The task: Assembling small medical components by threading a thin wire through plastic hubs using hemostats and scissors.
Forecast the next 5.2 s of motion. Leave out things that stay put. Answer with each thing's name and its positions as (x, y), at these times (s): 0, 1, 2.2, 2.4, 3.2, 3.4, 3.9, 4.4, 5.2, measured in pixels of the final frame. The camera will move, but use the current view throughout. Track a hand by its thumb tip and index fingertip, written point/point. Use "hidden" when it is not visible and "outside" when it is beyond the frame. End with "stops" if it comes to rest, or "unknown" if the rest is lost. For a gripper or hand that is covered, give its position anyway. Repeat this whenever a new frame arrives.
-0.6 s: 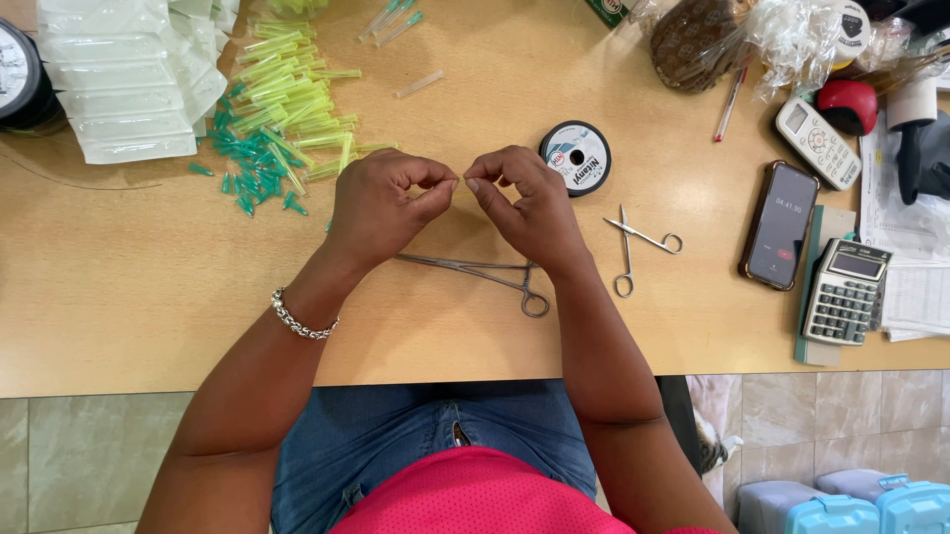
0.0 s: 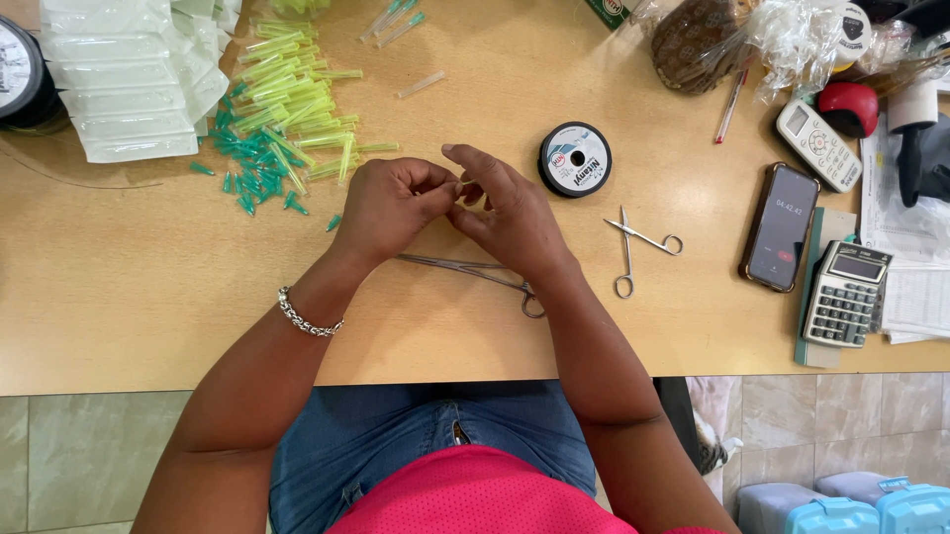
thin nylon thread with small needle: (462, 184) (456, 186) (492, 160) (490, 162) (481, 174) (487, 169) (487, 162) (478, 171) (482, 177)
left hand: (459, 189)/(457, 191) (449, 190)/(450, 191) (473, 162)/(489, 156) (475, 166)/(488, 159) (472, 171)/(472, 164) (471, 166)/(481, 160) (475, 168)/(482, 161) (473, 181)/(467, 187) (468, 181)/(488, 182)
right hand: (447, 208)/(450, 149) (468, 184)/(461, 182) (509, 158)/(507, 156) (504, 161)/(501, 160) (482, 180)/(483, 158) (479, 190)/(492, 138) (492, 170)/(495, 151) (482, 186)/(485, 161) (486, 174)/(495, 161)

